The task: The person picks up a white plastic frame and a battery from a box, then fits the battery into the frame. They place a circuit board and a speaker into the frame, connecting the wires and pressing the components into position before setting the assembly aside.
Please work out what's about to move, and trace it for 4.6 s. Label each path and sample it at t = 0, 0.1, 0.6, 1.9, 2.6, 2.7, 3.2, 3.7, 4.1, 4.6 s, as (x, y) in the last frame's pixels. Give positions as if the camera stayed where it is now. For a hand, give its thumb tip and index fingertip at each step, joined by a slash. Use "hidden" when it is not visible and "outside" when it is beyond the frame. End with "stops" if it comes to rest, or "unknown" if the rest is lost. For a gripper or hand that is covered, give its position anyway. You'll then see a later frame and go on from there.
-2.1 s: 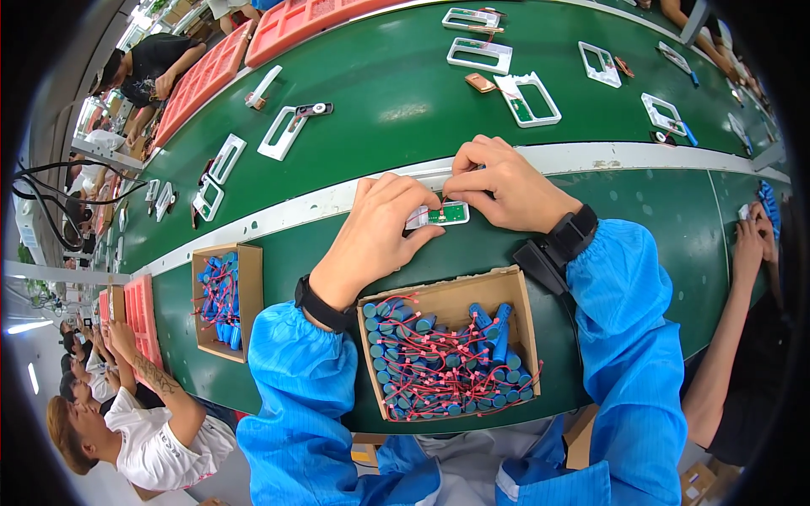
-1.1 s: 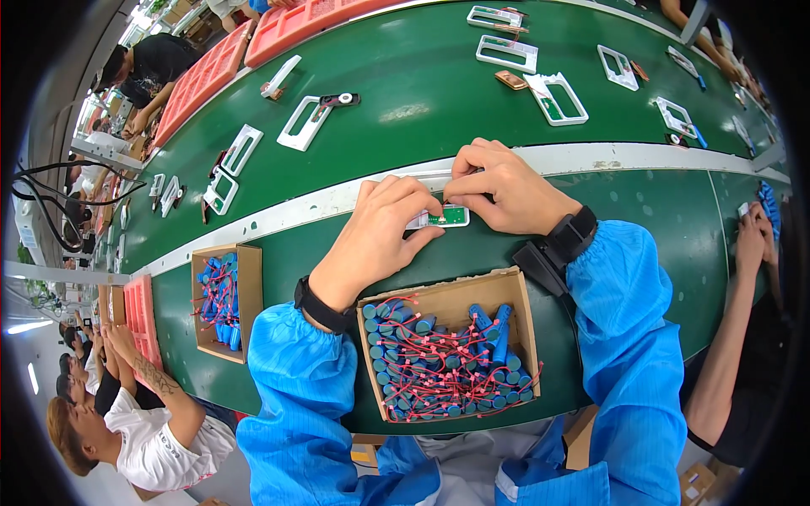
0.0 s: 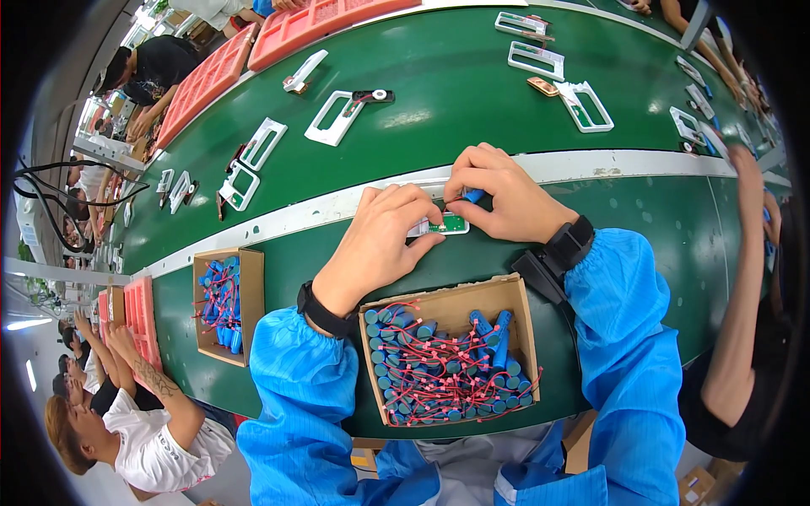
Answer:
white plastic frame with circuit board: (439, 213) (437, 212) (446, 215) (451, 116) stops
white plastic frame with circuit board: (334, 118) (334, 118) (334, 118) (334, 118) (369, 98) (354, 98) (437, 235) (417, 238) (426, 242) (434, 239)
blue battery with red wire: (473, 195) (475, 202) hidden (468, 162) stops
left hand: (434, 239)/(433, 223) (432, 239)/(432, 222) (437, 243)/(438, 224) (420, 450)/(429, 434) (367, 134)/(351, 114) (355, 131)/(338, 119) (399, 275)/(409, 244) (422, 296)/(429, 291) (427, 298)/(443, 301) (441, 306)/(444, 294)
right hand: (460, 212)/(454, 207) (458, 220)/(454, 211) (462, 237)/(452, 224) (509, 376)/(484, 377) (529, 240)/(511, 228) (538, 240)/(522, 214) (519, 262)/(493, 233) (455, 290)/(450, 291) (471, 278)/(480, 291) (470, 284)/(475, 289)

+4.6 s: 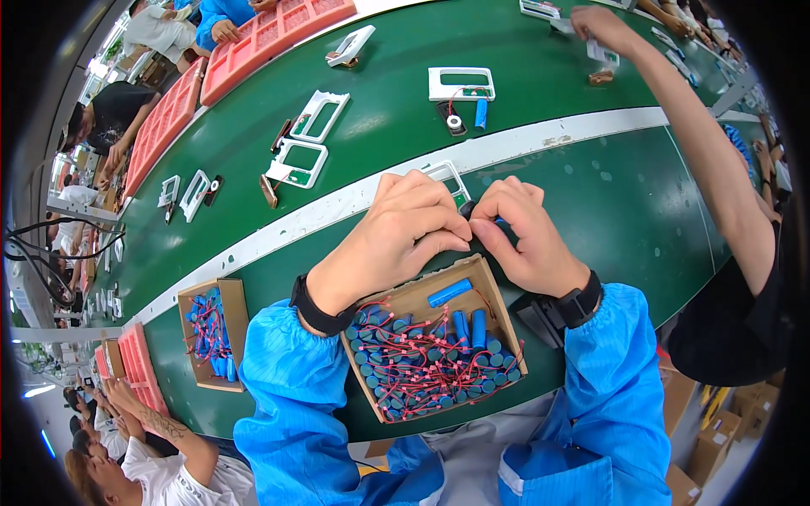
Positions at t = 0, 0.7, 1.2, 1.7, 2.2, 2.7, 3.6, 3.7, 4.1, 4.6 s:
white plastic frame with circuit board: (440, 190) (422, 193) (417, 195) (405, 202) (407, 200) (411, 203) (276, 163) (288, 162) stops
white plastic frame with circuit board: (296, 163) (296, 163) (296, 163) (296, 163) (296, 163) (296, 163) (296, 163) (296, 163) (456, 95) (486, 203)
blue battery with red wire: (501, 221) hidden hidden hidden (465, 190) (472, 189) (310, 124) stops
blue battery with red wire: (449, 292) (449, 292) (449, 292) (449, 292) (449, 292) (449, 292) (449, 299) (455, 293) (525, 155) (503, 168)
left hand: (456, 249)/(458, 236) (409, 227)/(416, 214) (414, 227)/(413, 218) (404, 229)/(406, 214) (402, 230)/(406, 215) (403, 233)/(409, 216) (293, 166)/(297, 150) (340, 152)/(349, 136) (414, 137)/(426, 117) (458, 226)/(471, 193)
right hand: (477, 225)/(482, 228) (440, 186)/(443, 189) (438, 191)/(437, 191) (426, 193)/(426, 195) (429, 198)/(429, 195) (440, 229)/(425, 216) (458, 311)/(445, 292) (472, 306)/(455, 281) (533, 169)/(515, 148) (501, 191)/(490, 181)

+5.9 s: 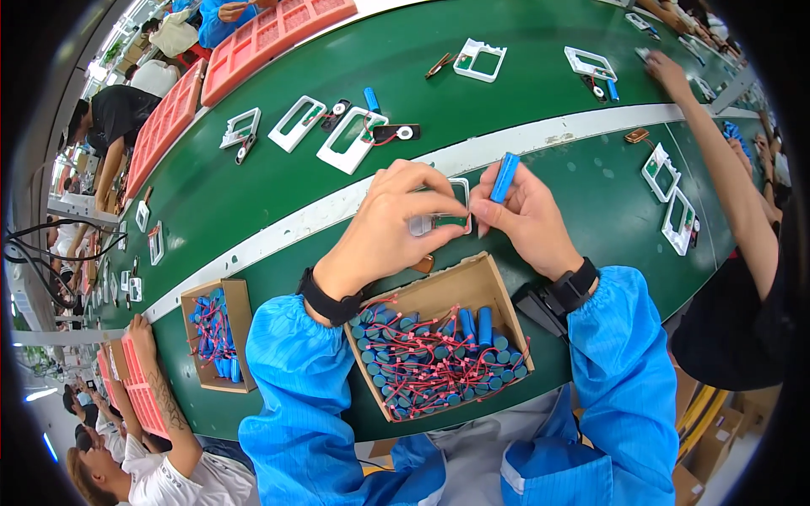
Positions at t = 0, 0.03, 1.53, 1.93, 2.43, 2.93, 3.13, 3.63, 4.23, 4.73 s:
white plastic frame with circuit board: (440, 206) (440, 206) (433, 212) (436, 206) (436, 208) (333, 168) (427, 119) stops
white plastic frame with circuit board: (296, 123) (296, 123) (296, 123) (296, 123) (296, 123) (296, 123) (296, 123) (296, 123) (433, 68) (474, 185)
blue battery with red wire: (505, 177) (505, 175) (460, 185) (464, 181) (459, 190) (375, 161) (490, 88) stops
blue battery with red wire: hidden hidden hidden hidden hidden hidden hidden (552, 235) (568, 175) (555, 186)
left hand: (451, 229)/(455, 210) (448, 230)/(452, 210) (434, 235)/(436, 223) (432, 231)/(434, 217) (429, 233)/(432, 220) (342, 179)/(339, 172) (433, 250)/(430, 245) (518, 207)/(526, 194) (445, 92)/(437, 64) (441, 218)/(460, 187)
right hand: (474, 202)/(479, 180) (473, 201)/(478, 178) (447, 206)/(449, 183) (455, 199)/(461, 171) (452, 229)/(448, 217) (460, 211)/(459, 192) (474, 208)/(470, 189) (549, 205)/(507, 212) (562, 138)/(540, 144) (535, 159)/(524, 159)

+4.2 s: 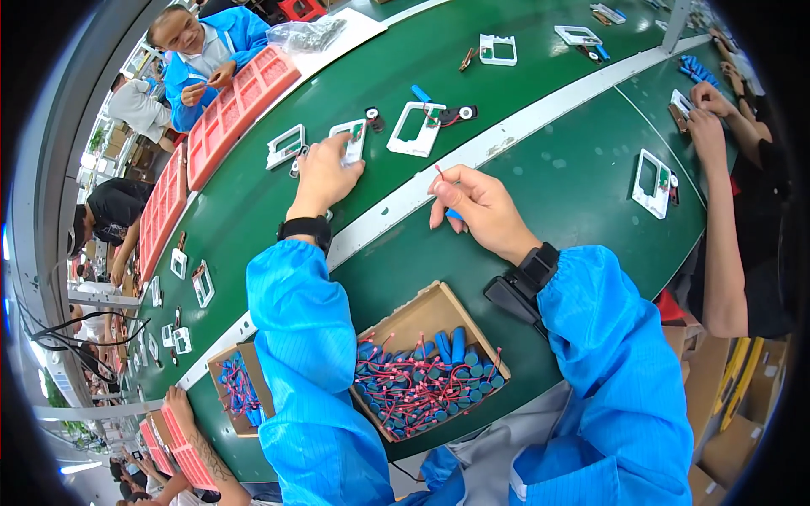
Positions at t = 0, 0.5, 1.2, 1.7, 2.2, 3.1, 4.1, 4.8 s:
white plastic frame with circuit board: (347, 140) (390, 241) (382, 252) (385, 252) (383, 251) (386, 254) (372, 256) (378, 254)
blue battery with red wire: (454, 215) (442, 230) (425, 252) (436, 248) (423, 246) (413, 247) (390, 250) (395, 246)
left hand: (356, 163)/(345, 138) (363, 279)/(369, 253) (374, 259)/(370, 254) (380, 266)/(377, 261) (389, 275)/(381, 268) (391, 278)/(373, 262) (363, 281)/(361, 268) (369, 278)/(366, 267)
right hand: (437, 186)/(423, 196) (417, 214)/(411, 215) (399, 257)/(393, 250) (403, 256)/(396, 250) (394, 259)/(400, 263) (390, 253)/(395, 246) (369, 258)/(374, 251) (373, 253)/(379, 248)

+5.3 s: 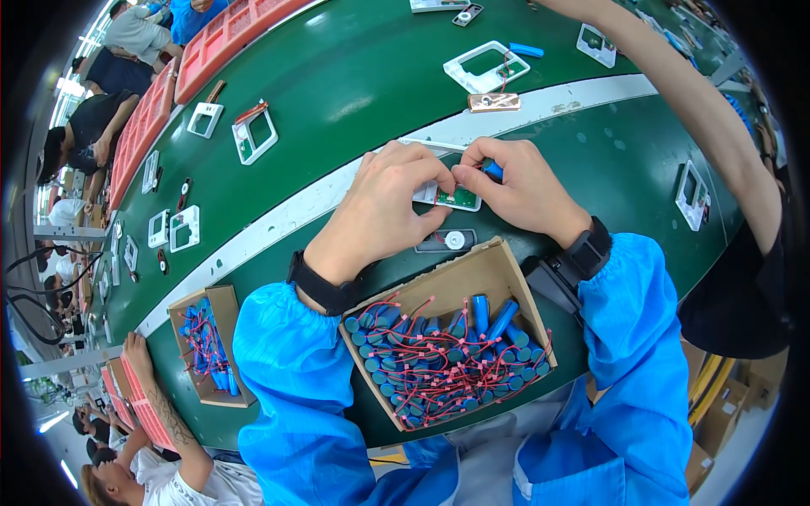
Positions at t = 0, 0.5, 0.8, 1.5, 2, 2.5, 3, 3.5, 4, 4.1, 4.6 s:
white plastic frame with circuit board: (447, 180) (447, 180) (452, 179) (453, 178) (457, 177) (455, 178) (454, 181) (452, 174) (446, 175) (446, 177) (296, 114)
blue battery with red wire: (494, 171) (489, 170) (495, 168) (494, 168) (497, 167) (497, 167) (496, 170) (494, 154) (477, 143) (480, 148) (345, 110)
right hand: (458, 174)/(465, 170) (456, 173)/(463, 168) (458, 170)/(465, 166) (458, 171)/(467, 167) (459, 169)/(469, 167) (460, 172)/(469, 167) (459, 173)/(468, 169) (471, 177)/(474, 162) (473, 206)/(466, 190) (471, 207)/(468, 191) (469, 195)/(470, 177)

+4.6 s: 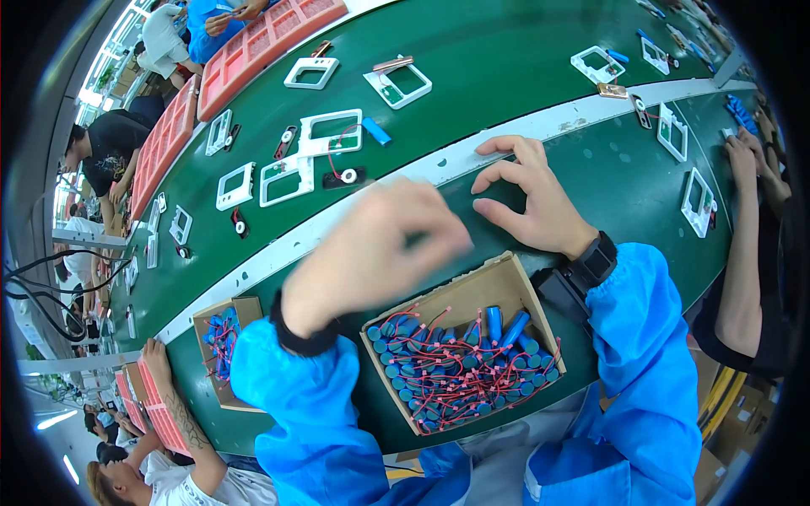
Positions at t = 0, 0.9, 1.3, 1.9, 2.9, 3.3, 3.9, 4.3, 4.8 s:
white plastic frame with circuit board: (286, 180) (286, 180) (294, 178) (391, 251) (356, 234) (359, 238) (356, 250) (345, 257) (335, 262)
blue battery with red wire: hidden (463, 287) (487, 222) hidden (444, 240) (432, 245) (419, 249) (410, 253) (398, 258)
left hand: (442, 236)/(446, 227) (443, 246)/(444, 240) (306, 197)/(297, 188) (366, 268)/(375, 262) (381, 258)/(385, 246) (377, 272)/(377, 252) (364, 273)/(373, 252) (358, 278)/(364, 261) (347, 282)/(352, 270)
right hand: (482, 208)/(483, 191) (478, 252)/(458, 259) (481, 174)/(474, 203) (453, 195)/(443, 197) (409, 241)/(405, 243) (402, 252)/(402, 249) (396, 249)/(391, 245) (387, 253)/(385, 251) (375, 259)/(374, 257)

